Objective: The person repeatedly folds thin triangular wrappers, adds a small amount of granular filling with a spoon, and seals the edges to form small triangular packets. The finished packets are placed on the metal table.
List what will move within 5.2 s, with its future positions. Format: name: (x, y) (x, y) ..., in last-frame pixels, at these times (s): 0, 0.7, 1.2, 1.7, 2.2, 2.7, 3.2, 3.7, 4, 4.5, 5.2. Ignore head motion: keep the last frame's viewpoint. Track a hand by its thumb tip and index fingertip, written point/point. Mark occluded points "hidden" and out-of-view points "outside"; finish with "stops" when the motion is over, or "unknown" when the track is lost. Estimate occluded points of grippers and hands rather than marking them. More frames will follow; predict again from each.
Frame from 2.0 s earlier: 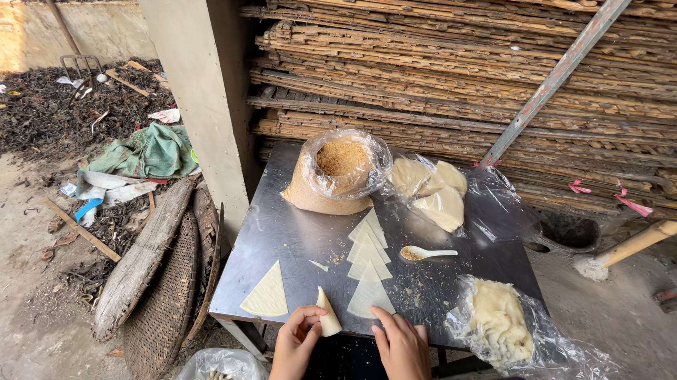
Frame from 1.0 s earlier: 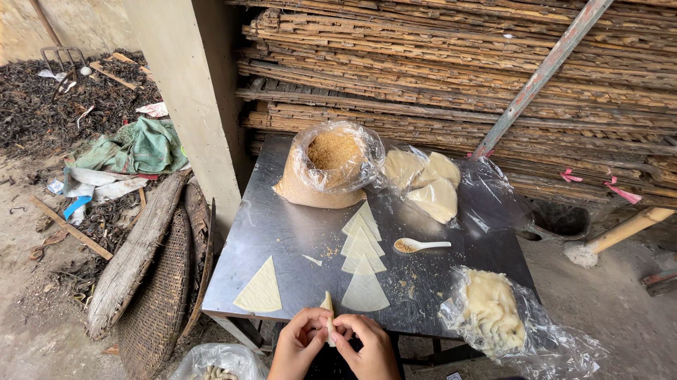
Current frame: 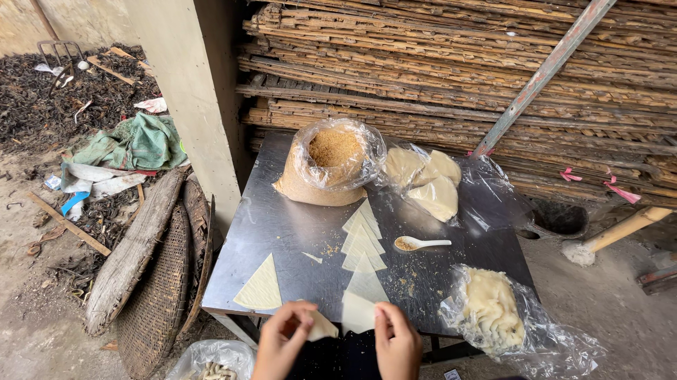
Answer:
thin triangular wrapper: (359, 312) (410, 325) (412, 338) (403, 333) (388, 338) (363, 292) (360, 293) (355, 308) (363, 305) stops
thin stack of triangular wrappers: (320, 326) (274, 304) (274, 304) (274, 304) (274, 304) (283, 306) (277, 307) (277, 306) (277, 304) (328, 318) (332, 321)
left hand: (311, 321)/(315, 309) (360, 273)/(362, 255) (359, 260)/(356, 256) (356, 258)/(356, 246) (344, 255)/(349, 244) (301, 313)/(296, 293) (268, 305)/(259, 293) (259, 300)/(256, 297) (260, 299)/(256, 297) (326, 325)/(328, 317) (332, 330)/(332, 317)
right hand: (378, 312)/(380, 304) (420, 327)/(422, 309) (416, 329)/(420, 318) (407, 329)/(416, 326) (383, 307)/(380, 302) (350, 304)/(353, 298) (345, 303)/(349, 298) (353, 314)/(359, 296) (354, 316)/(353, 303) (333, 326)/(331, 323) (340, 325)/(330, 325)

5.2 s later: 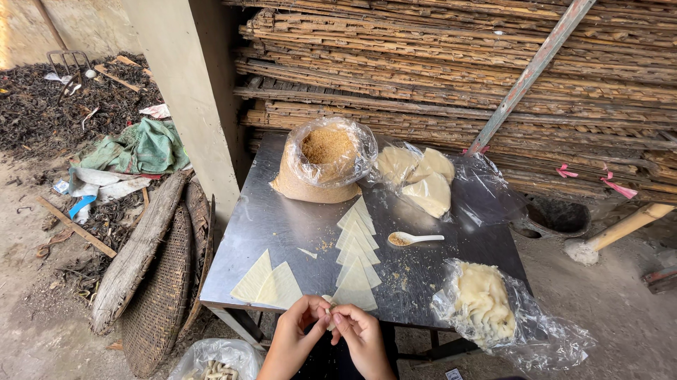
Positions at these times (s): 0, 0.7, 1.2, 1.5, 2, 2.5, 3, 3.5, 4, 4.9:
thin triangular wrapper: hidden hidden hidden (378, 268) (357, 303) (357, 303) (362, 310) stops
thin stack of triangular wrappers: (329, 312) (328, 314) (336, 320) (292, 276) (269, 286) stops
left hand: (328, 319)/(328, 308) (334, 334)/(331, 320) (330, 333)/(326, 327) (269, 286)/(271, 285) (325, 329)/(325, 303) (345, 328)/(343, 323) (348, 328)/(343, 328) (353, 334)/(344, 316) (349, 330)/(346, 312) (360, 310)/(346, 277)
right hand: (336, 315)/(327, 316) (337, 321)/(330, 326) (345, 324)/(337, 327) (397, 276)/(394, 274) (365, 348)/(367, 322) (374, 340)/(375, 325) (507, 351)/(511, 315) (499, 346)/(493, 315) (511, 344)/(505, 323) (399, 288)/(380, 262)

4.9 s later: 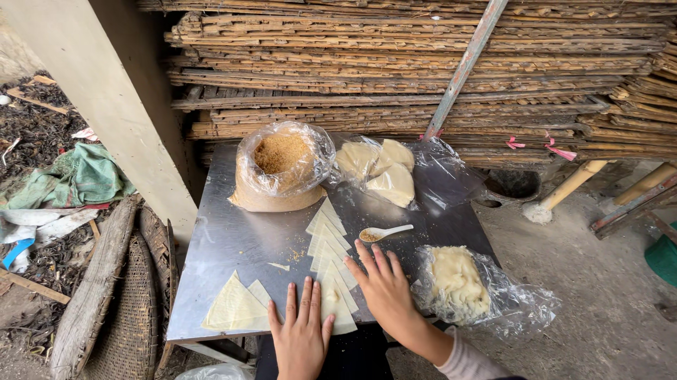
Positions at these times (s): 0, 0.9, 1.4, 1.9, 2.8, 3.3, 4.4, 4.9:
left hand: (332, 313)/(314, 282) (340, 319)/(313, 283) (341, 319)/(313, 283) (339, 317)/(313, 283) (323, 265)/(317, 248) (322, 265)/(317, 249) (318, 264)/(315, 255) (318, 265)/(313, 257)
right hand: (369, 284)/(346, 261) (360, 296)/(326, 273) (357, 299)/(323, 281) (352, 283)/(318, 264) (350, 229)/(313, 236) (358, 218)/(311, 216) (360, 229)/(329, 216) (351, 203)/(325, 192)

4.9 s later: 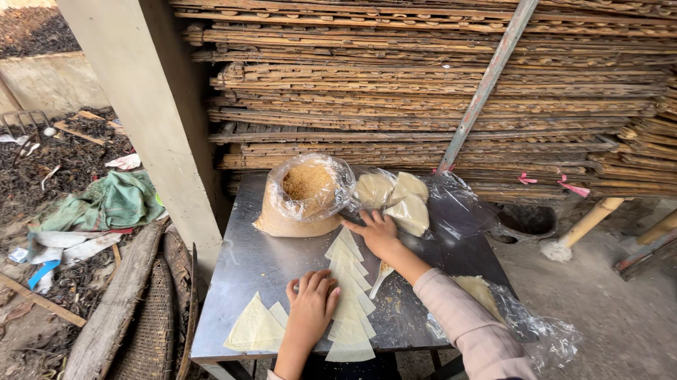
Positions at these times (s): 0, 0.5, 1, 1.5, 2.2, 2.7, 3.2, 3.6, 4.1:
white plastic spoon: (381, 277) (383, 271) (387, 284) (364, 338) (390, 308) (390, 289) stops
left hand: (338, 290)/(333, 282) (331, 339)/(335, 331) (341, 365)/(344, 356) (348, 362)/(347, 351) (348, 360)/(343, 353) (348, 362)/(344, 353) (338, 364)/(338, 349) (342, 364)/(342, 347) (346, 366)/(347, 353)
right hand: (368, 232)/(343, 222) (368, 301)/(367, 286) (408, 304)/(398, 300) (402, 355)/(390, 344) (412, 332)/(407, 319) (371, 373)/(367, 355) (365, 366)/(364, 347) (359, 368)/(362, 349) (353, 365)/(360, 342)

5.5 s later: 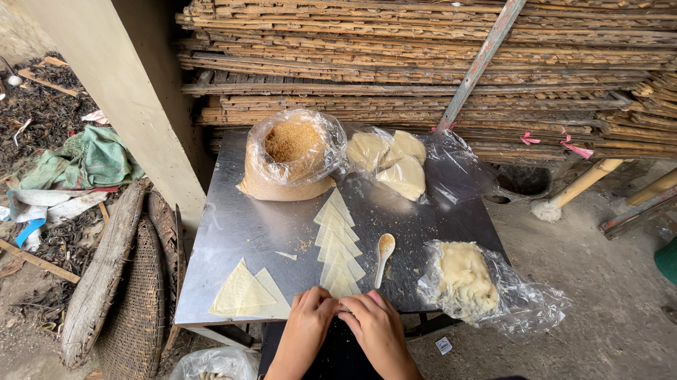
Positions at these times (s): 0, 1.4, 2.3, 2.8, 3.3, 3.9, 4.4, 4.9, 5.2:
white plastic spoon: (383, 256) (383, 256) (383, 256) (383, 256) (383, 256) (383, 256) (377, 240) (325, 132) (298, 144)
thin triangular wrapper: (338, 301) (338, 287) (333, 287) hidden hidden outside hidden hidden hidden
left hand: (336, 311)/(336, 303) (334, 297)/(333, 285) (331, 303)/(327, 299) (328, 307)/(321, 303) (318, 316)/(308, 293) outside/(177, 368) (272, 350)/(273, 334) (328, 312)/(330, 296) (326, 309)/(327, 302)
right hand: (341, 313)/(344, 299) (343, 294)/(339, 286) (341, 285)/(340, 272) (340, 255)/(352, 227) (345, 277)/(346, 269) (366, 292)/(374, 269) (395, 259)/(403, 254) (359, 136)/(353, 130) (321, 143)/(311, 144)

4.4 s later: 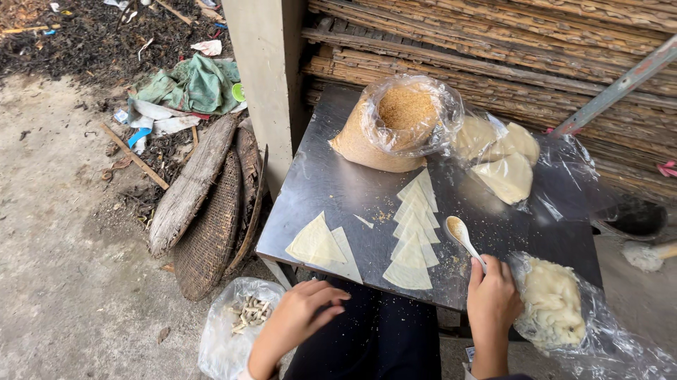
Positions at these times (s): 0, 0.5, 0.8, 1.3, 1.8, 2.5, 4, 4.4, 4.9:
white plastic spoon: (464, 239) (452, 112) (404, 118) (434, 139) (431, 276) (446, 270) (474, 272) stops
left hand: (339, 313)/(343, 299) (398, 294)/(403, 280) (397, 291)/(400, 285) (404, 282)/(399, 278) (403, 291)/(401, 279) (403, 290)/(407, 281) (410, 275)/(410, 266) stops
right hand: (475, 263)/(484, 260) (485, 124)/(480, 116) (426, 123)/(415, 122) (474, 148)/(461, 147) (463, 281)/(453, 276) (470, 288)/(465, 280) (416, 273)/(420, 267) (412, 272)/(413, 266) (414, 271)/(416, 256)

